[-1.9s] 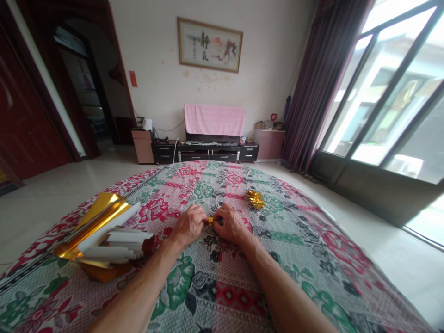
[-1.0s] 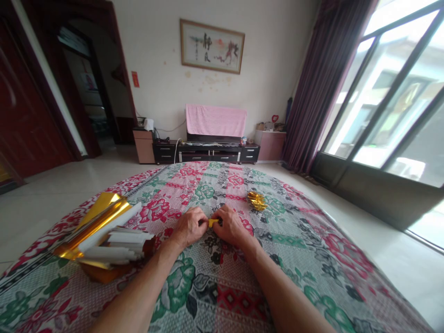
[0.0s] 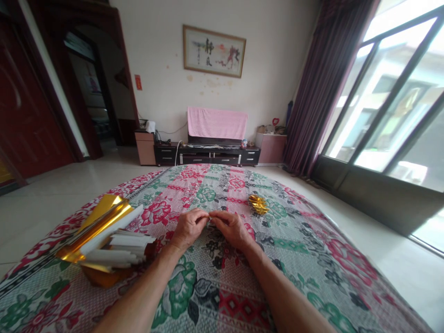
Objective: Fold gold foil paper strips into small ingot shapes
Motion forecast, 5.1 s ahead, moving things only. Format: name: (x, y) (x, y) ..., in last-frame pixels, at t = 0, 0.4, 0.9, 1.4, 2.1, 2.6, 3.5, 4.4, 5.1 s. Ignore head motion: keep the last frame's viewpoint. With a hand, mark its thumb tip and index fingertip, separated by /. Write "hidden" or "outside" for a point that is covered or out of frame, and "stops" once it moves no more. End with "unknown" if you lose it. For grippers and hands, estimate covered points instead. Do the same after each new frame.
left hand: (207, 217)/(211, 218) (208, 216)/(210, 214) (210, 213)/(207, 211) (210, 212)/(211, 215) (209, 214)/(209, 211) (209, 213)/(207, 214) (204, 210)/(203, 209) (206, 212)/(206, 210) (210, 214)/(211, 211)
right hand: (215, 219)/(207, 215) (215, 217)/(207, 217) (211, 217)/(206, 217) (211, 215)/(210, 215) (216, 212)/(217, 212) (216, 212)/(217, 212) (211, 217)/(210, 217) (212, 213)/(215, 207) (213, 211)/(216, 211)

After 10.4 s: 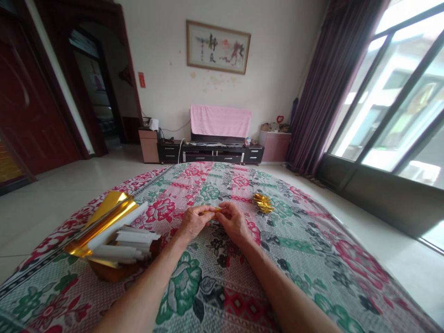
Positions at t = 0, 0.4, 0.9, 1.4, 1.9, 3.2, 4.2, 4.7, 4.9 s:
right hand: (217, 214)/(219, 207) (217, 215)/(219, 207) (216, 215)/(218, 207) (218, 213)/(220, 206) (217, 213)/(216, 210) (217, 213)/(214, 218) (220, 210)/(219, 215) stops

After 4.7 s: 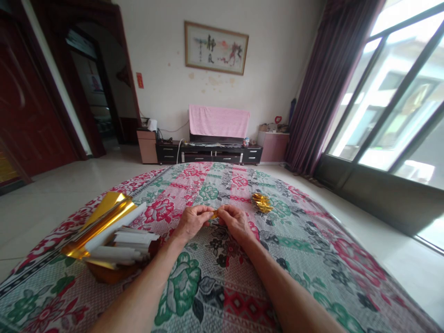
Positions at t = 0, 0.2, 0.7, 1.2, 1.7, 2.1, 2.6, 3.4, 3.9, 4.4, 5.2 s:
right hand: (220, 210)/(218, 215) (220, 210)/(218, 215) (216, 213)/(214, 211) (219, 211)/(216, 211) (219, 211)/(217, 212) (218, 212)/(217, 214) (218, 212)/(217, 216) (216, 212)/(217, 212) (215, 214)/(217, 212) (217, 211)/(216, 211) (220, 207)/(217, 205)

